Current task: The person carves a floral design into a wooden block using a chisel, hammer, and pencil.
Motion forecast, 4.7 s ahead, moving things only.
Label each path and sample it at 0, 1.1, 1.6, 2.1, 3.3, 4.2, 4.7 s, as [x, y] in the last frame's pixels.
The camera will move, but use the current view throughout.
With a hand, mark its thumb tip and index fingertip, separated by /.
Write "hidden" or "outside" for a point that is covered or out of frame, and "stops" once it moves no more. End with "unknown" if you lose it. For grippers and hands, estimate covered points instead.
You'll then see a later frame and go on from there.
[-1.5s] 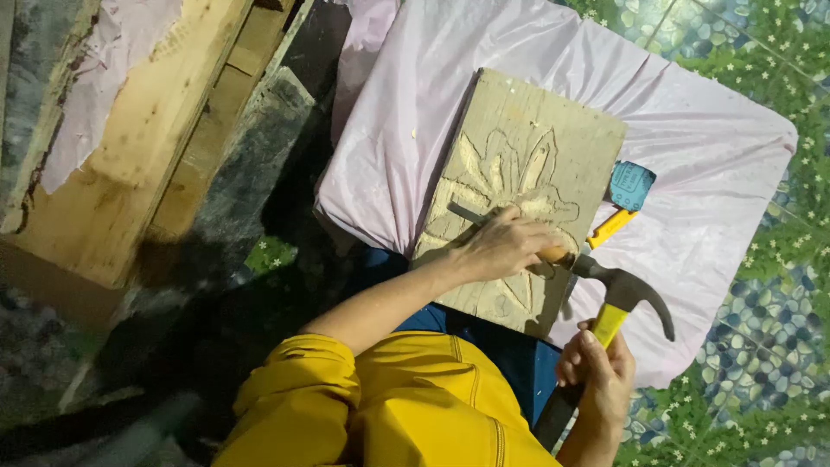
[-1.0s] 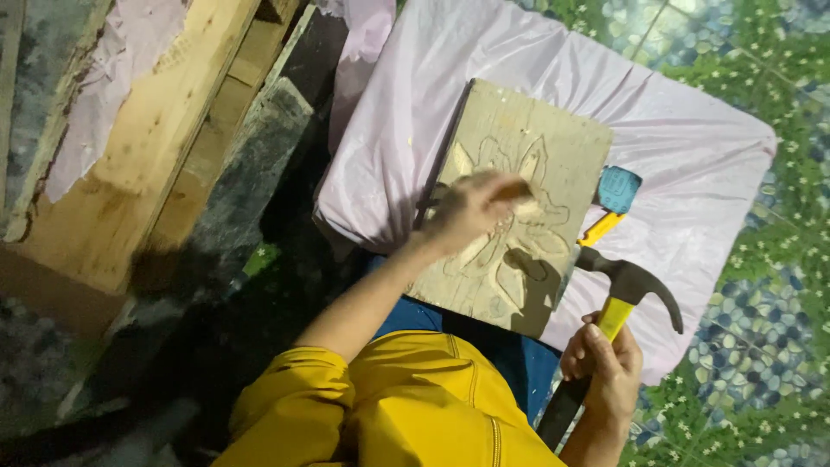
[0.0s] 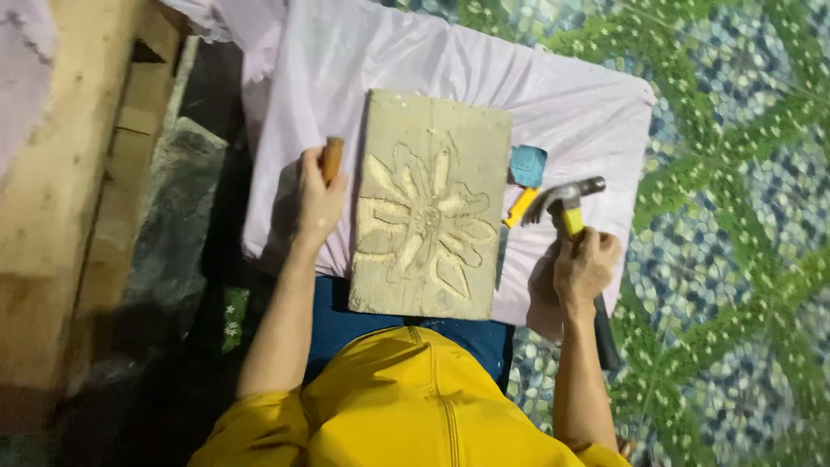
wooden-handled chisel: [327, 179] [335, 142] stops
blue sandpaper piece: [527, 166] [391, 216] [391, 221] [452, 224] [449, 257] [456, 245] [508, 252]
left hand: [342, 176]/[326, 156] [370, 182]/[352, 170] [368, 180]/[353, 171] [368, 180]/[353, 170] [373, 176]/[355, 169] stops
right hand: [568, 244]/[585, 234] [381, 233]/[379, 222] [381, 231]/[381, 227] [453, 226]/[445, 221] [449, 265]/[441, 249] [459, 249]/[453, 243] [513, 252]/[501, 248]

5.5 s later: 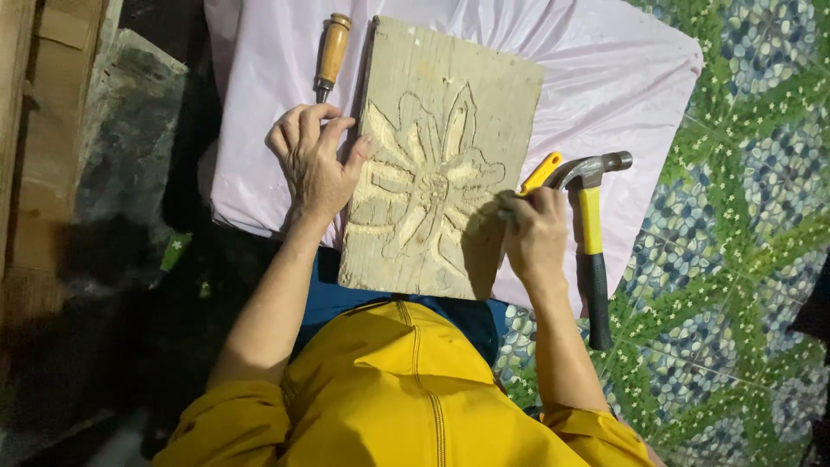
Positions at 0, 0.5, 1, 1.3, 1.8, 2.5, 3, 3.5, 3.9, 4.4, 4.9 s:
blue sandpaper piece: [510, 210] [531, 233] [487, 224] [495, 228] [496, 243] [477, 254] [480, 283] [478, 272] [461, 245] [455, 238] [439, 241]
right hand: [508, 210]/[504, 209] [532, 237]/[523, 228] [490, 224]/[485, 220] [488, 227]/[489, 225] [500, 240]/[487, 237] [463, 258]/[467, 249] [479, 281]/[466, 284] [486, 286]/[479, 287] [465, 242]/[456, 235] [456, 233]/[454, 220] [462, 255]/[446, 226]

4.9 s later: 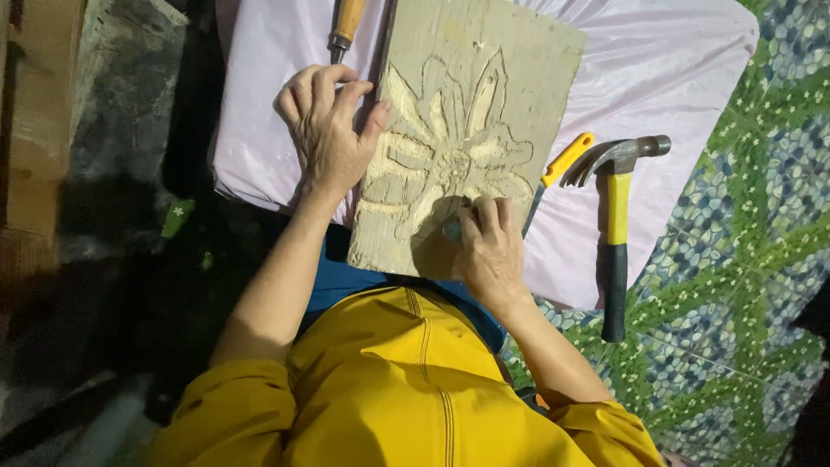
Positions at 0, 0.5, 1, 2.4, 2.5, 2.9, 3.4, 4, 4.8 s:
blue sandpaper piece: [456, 224] [472, 229] [461, 233] [504, 260] [485, 243] [423, 219] [430, 230] [418, 256] [490, 164]
right hand: [480, 240]/[465, 209] [467, 236]/[473, 210] [459, 245]/[458, 216] [505, 260]/[500, 245] [490, 248]/[480, 229] [423, 226]/[424, 202] [438, 222]/[426, 213] [417, 256]/[410, 245] [488, 173]/[487, 159]

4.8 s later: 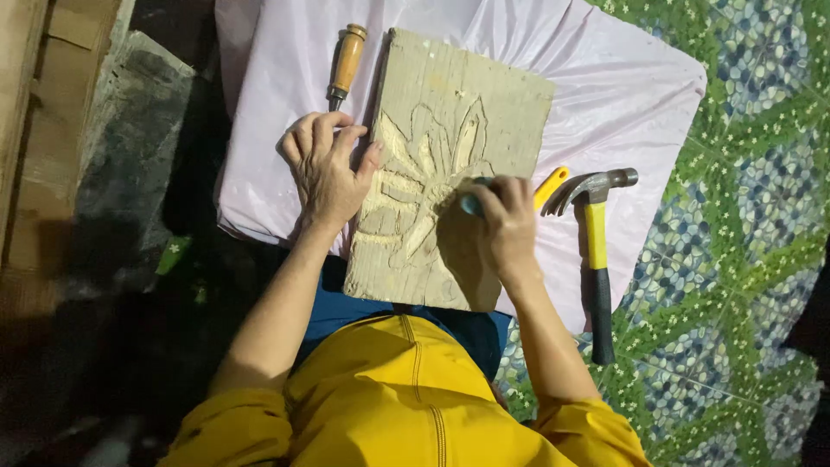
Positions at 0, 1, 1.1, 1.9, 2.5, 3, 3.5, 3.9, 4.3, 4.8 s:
blue sandpaper piece: [475, 197] [481, 182] [489, 148] [481, 166] [444, 162] [446, 176] [440, 198] [422, 197] [412, 195] [397, 196]
right hand: [474, 205]/[472, 193] [483, 185]/[470, 182] [493, 158]/[485, 143] [483, 166]/[476, 163] [445, 170]/[437, 157] [439, 185]/[437, 184] [449, 211]/[433, 192] [427, 206]/[418, 195] [411, 195]/[410, 191] [402, 196]/[391, 193]

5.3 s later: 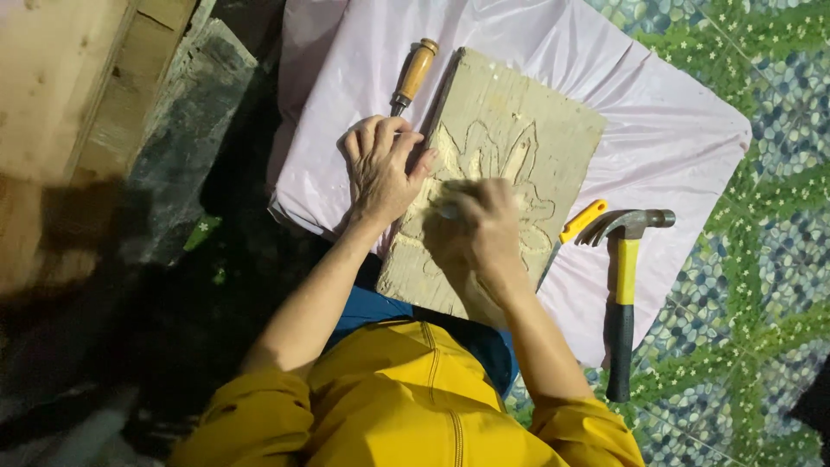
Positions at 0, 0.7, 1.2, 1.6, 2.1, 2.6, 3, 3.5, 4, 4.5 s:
blue sandpaper piece: [453, 205] [535, 268] [547, 276] [476, 228] [451, 198] [491, 215] [476, 203] [487, 222] [488, 232] [465, 231]
left hand: [436, 151]/[419, 142] [467, 201]/[462, 201] [439, 191]/[442, 200] [422, 180]/[422, 166] [421, 182]/[419, 172] stops
right hand: [457, 220]/[449, 205] [541, 283]/[531, 258] [554, 290]/[540, 266] [486, 237]/[471, 220] [462, 201]/[457, 202] [492, 223]/[485, 209] [475, 210]/[472, 210] [489, 234]/[487, 221] [492, 244]/[480, 226] [473, 239]/[461, 227]

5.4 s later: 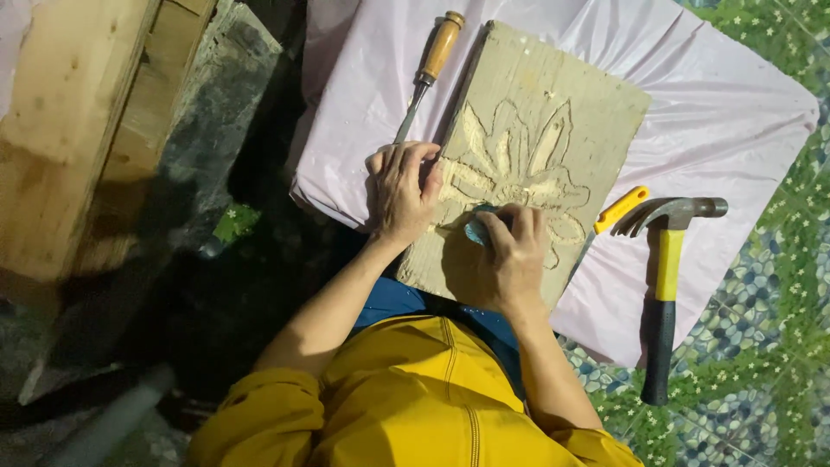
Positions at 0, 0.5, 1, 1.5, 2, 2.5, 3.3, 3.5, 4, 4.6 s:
blue sandpaper piece: [480, 227] [435, 243] [526, 235] [483, 236] [464, 280] [473, 248] [520, 253] [545, 273] [539, 276] [509, 290]
left hand: [442, 161]/[437, 150] [423, 158]/[432, 152] [427, 160]/[431, 154] [455, 191]/[453, 177] stops
right hand: [488, 228]/[480, 222] [430, 243]/[429, 234] [531, 238]/[524, 231] [497, 242]/[487, 231] [465, 281]/[456, 279] [480, 251]/[476, 243] [524, 261]/[518, 243] [552, 278]/[542, 269] [548, 280]/[536, 269] [520, 288]/[506, 282]

